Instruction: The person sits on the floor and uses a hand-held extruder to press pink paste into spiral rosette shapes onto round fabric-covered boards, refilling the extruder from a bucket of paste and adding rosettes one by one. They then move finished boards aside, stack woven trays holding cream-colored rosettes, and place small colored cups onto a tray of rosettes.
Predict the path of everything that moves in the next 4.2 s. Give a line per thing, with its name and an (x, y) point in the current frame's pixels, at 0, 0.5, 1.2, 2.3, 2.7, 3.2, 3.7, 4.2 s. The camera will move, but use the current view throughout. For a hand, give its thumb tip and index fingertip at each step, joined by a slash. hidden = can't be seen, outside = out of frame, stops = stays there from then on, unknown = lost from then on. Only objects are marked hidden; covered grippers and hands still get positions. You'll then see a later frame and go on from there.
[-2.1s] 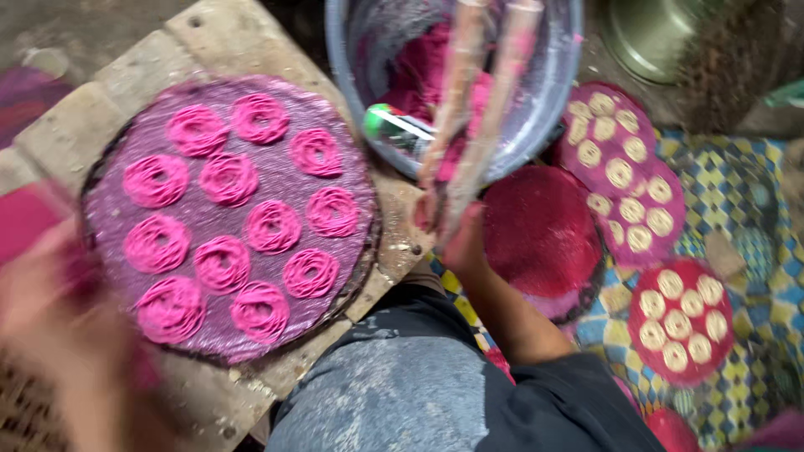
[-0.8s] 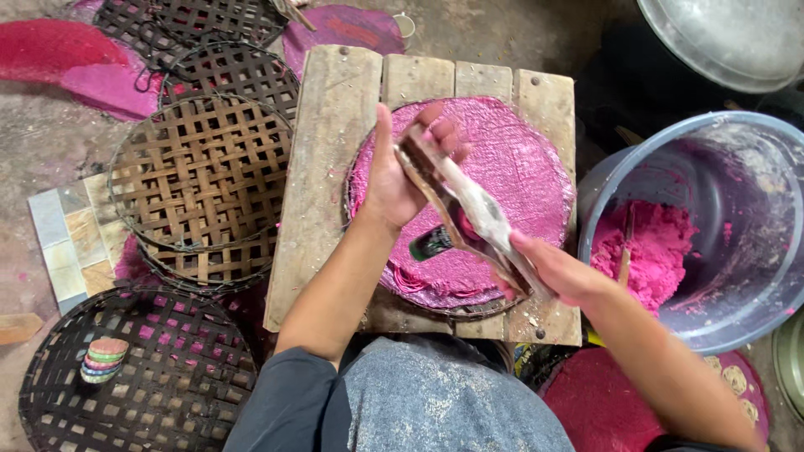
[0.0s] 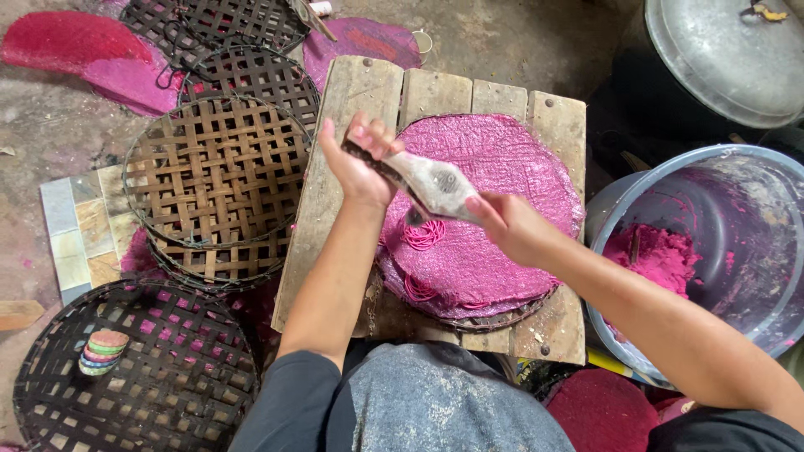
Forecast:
wooden hand-held extruder press: (433, 186) (457, 182) (474, 208) (639, 303) (621, 229) (670, 231) (602, 187) (539, 241)
thin wooden-handled spatula: (634, 249) (634, 249) (634, 249) (634, 249) (675, 302) (653, 305) (725, 339) (584, 269)
left hand: (331, 124)/(360, 145) (371, 132)/(413, 139) (465, 231)/(473, 203) (573, 315)/(580, 320) (612, 262)/(612, 255) (671, 260)/(668, 249) (611, 210)/(611, 187) (546, 268)/(561, 232)
right hand: (471, 200)/(471, 203) (496, 195)/(497, 199) (519, 246)/(517, 230) (784, 319)/outside (667, 299)/(674, 302) (646, 313)/(640, 305) (729, 374)/(714, 357) (604, 290)/(597, 271)

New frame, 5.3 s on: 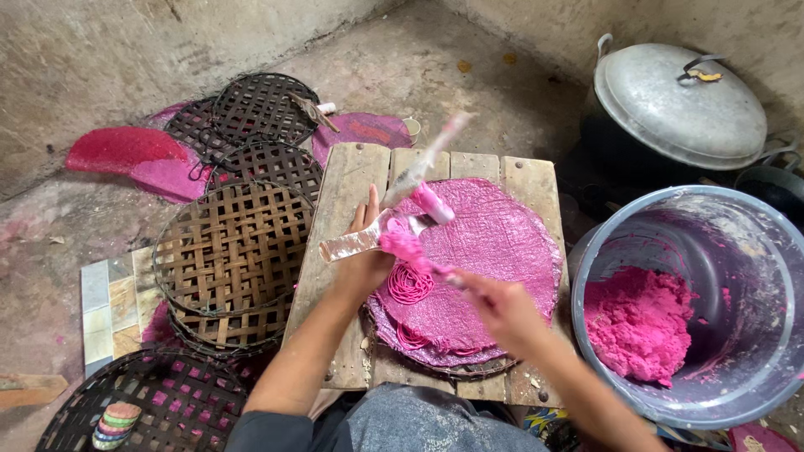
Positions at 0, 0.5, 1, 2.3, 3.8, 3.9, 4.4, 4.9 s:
wooden hand-held extruder press: (396, 226) (401, 267) (397, 255) (514, 296) (588, 290) (585, 287) (501, 241) (421, 251)
round pink fabric mat: (462, 266) (462, 266) (462, 266) (462, 266) (465, 265) (469, 277) (433, 239) (442, 238)
round woven tray lined with pink rosettes: (459, 279) (459, 279) (459, 279) (459, 279) (464, 277) (468, 286) (437, 248) (446, 252)
thin wooden-handled spatula: (440, 271) (454, 291) (461, 280) (620, 343) stops
left hand: (403, 237)/(378, 186) (407, 285)/(414, 253) (401, 267)/(404, 239) (466, 337)/(488, 334) (395, 183)/(394, 189) (391, 194)/(390, 204) (344, 252)/(334, 263) (328, 182)/(364, 168)
right hand: (467, 294)/(454, 273) (471, 293)/(454, 269) (473, 294)/(469, 270) (596, 289)/(608, 233) (560, 361)/(546, 318) (559, 349)/(543, 309) (514, 311)/(491, 274) (475, 257)/(455, 302)

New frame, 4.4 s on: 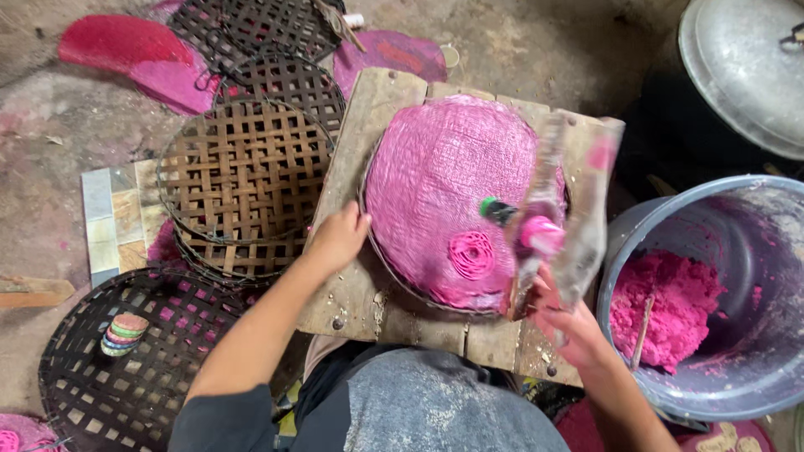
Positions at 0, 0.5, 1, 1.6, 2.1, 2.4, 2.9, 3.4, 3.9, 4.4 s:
wooden hand-held extruder press: (550, 229) (466, 235) (445, 212) (455, 193) (467, 189) (461, 180) (396, 139) (404, 133) (429, 125) (448, 107)
left hand: (369, 212)/(356, 220) (371, 141)/(415, 128) (358, 135)/(370, 138) (364, 121)/(382, 125) (405, 186)/(411, 179) (385, 156)/(399, 133) (301, 73)/(326, 81) (311, 71)/(334, 79) (367, 98)/(403, 124) (391, 117)/(387, 90)
right hand: (553, 309)/(529, 260) (525, 250)/(488, 288) (485, 231)/(491, 264) (491, 216)/(498, 240) (503, 215)/(494, 219) (499, 205)/(483, 226) (433, 149)/(439, 184) (437, 135)/(447, 179) (461, 135)/(461, 160) (478, 122)/(471, 151)

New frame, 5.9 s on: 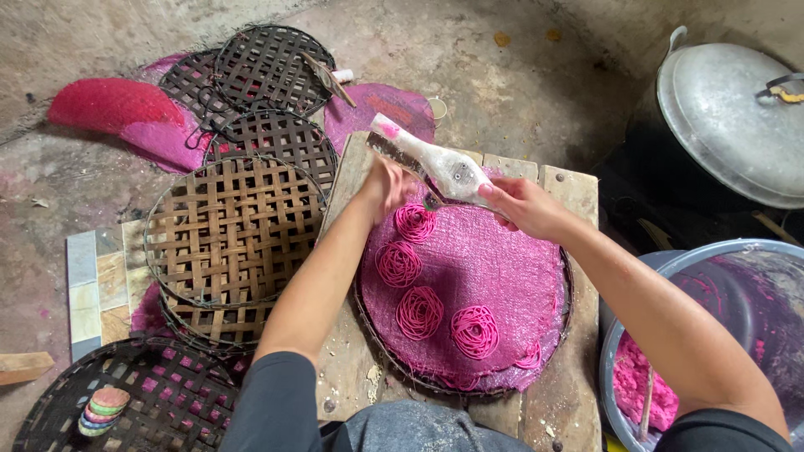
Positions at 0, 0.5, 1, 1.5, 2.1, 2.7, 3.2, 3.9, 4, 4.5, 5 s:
wooden hand-held extruder press: (450, 173) (469, 168) (473, 165) (478, 165) (510, 165) (597, 230) (635, 363) (622, 388) (573, 386) outside (512, 416)
round pink fabric mat: (460, 279) (460, 279) (460, 279) (460, 279) (460, 279) (460, 279) (460, 279) (484, 309) (485, 332) stops
round woven tray lined with pink rosettes: (461, 286) (461, 286) (461, 286) (461, 286) (461, 286) (461, 286) (461, 286) (481, 321) (481, 345) stops
left hand: (383, 133)/(427, 160) (418, 167)/(422, 150) (394, 87)/(415, 115) (405, 94)/(420, 114) (459, 134)/(480, 161) (397, 223)/(384, 179) (348, 358)/(306, 312) (414, 284)/(415, 240) (456, 353)/(478, 294) outside (467, 436)/(485, 423)
right hand: (480, 188)/(477, 186) (500, 189)/(491, 191) (501, 179)/(501, 182) (506, 175)/(504, 181) (542, 181)/(536, 195) (631, 286)/(587, 276) (655, 431)/(598, 388) outside/(582, 416) outside/(563, 426) outside outside

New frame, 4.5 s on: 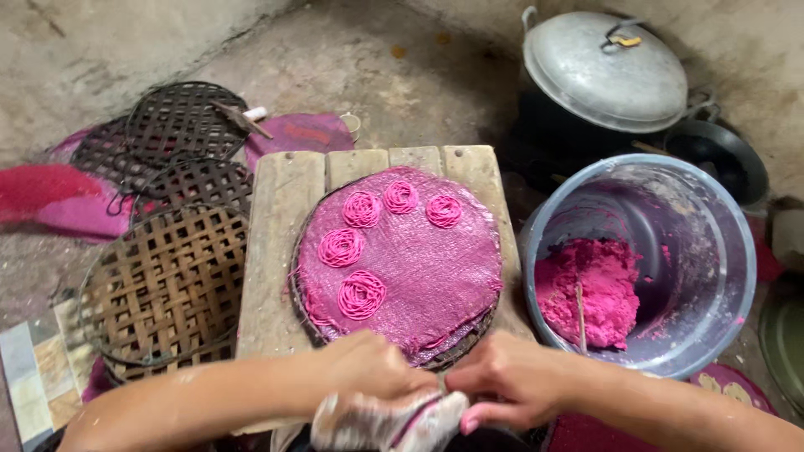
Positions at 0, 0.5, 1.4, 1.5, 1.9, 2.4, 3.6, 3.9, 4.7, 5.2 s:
wooden hand-held extruder press: (389, 421) (429, 319) (404, 285) (397, 287) (385, 260) (421, 286) (344, 276) (343, 264) (336, 236) (291, 243)
thin wooden-handled spatula: (580, 314) (580, 314) (582, 309) (576, 316) (579, 320) (462, 288) (390, 288) (376, 282) (397, 247) (481, 289)
left hand: (418, 407)/(416, 395) (393, 342)/(412, 332) (410, 319)/(416, 314) (405, 319)/(410, 315) (395, 294)/(394, 287) (431, 308)/(430, 267) (363, 283)/(348, 242) (358, 271)/(343, 228) (348, 245)/(296, 202) (324, 267)/(297, 234)
right hand: (466, 435)/(483, 391) (584, 322)/(591, 311) (588, 316)/(588, 308) (583, 325)/(577, 313) (600, 345)/(593, 324) (502, 302)/(494, 291) (437, 308)/(420, 281) (411, 292)/(398, 265) (414, 274)/(397, 256) (503, 322)/(489, 291)

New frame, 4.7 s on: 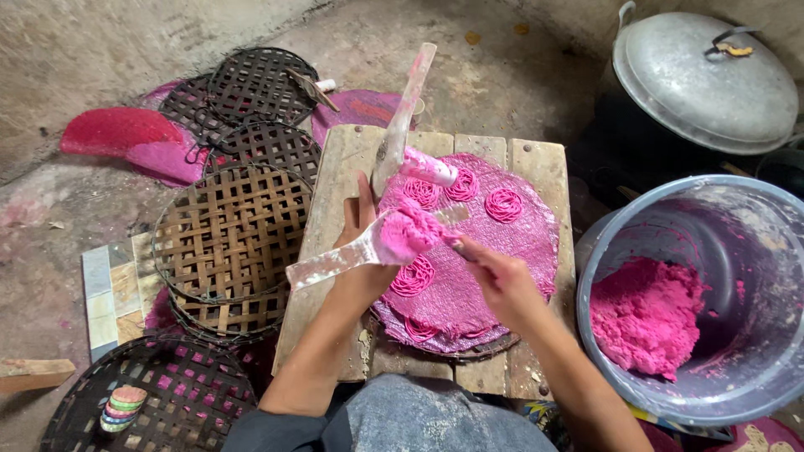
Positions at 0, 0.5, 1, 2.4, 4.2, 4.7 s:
wooden hand-held extruder press: (396, 220) (344, 221) (377, 247) (542, 252) (375, 118) (375, 118)
thin wooden-handled spatula: (450, 240) (528, 296) (663, 310) (594, 313) hidden hidden
stack of small colored cups: (122, 408) (122, 408) (122, 408) (122, 408) (54, 358) (256, 339)
left hand: (407, 231)/(364, 181) (377, 248)/(356, 212) (397, 280)/(397, 277) (372, 276)/(345, 243) (86, 340)/(36, 360) (255, 328)/(266, 330)
right hand: (466, 270)/(452, 249) (550, 335)/(540, 301) (648, 333)/(674, 303) (521, 331)/(500, 290) unknown

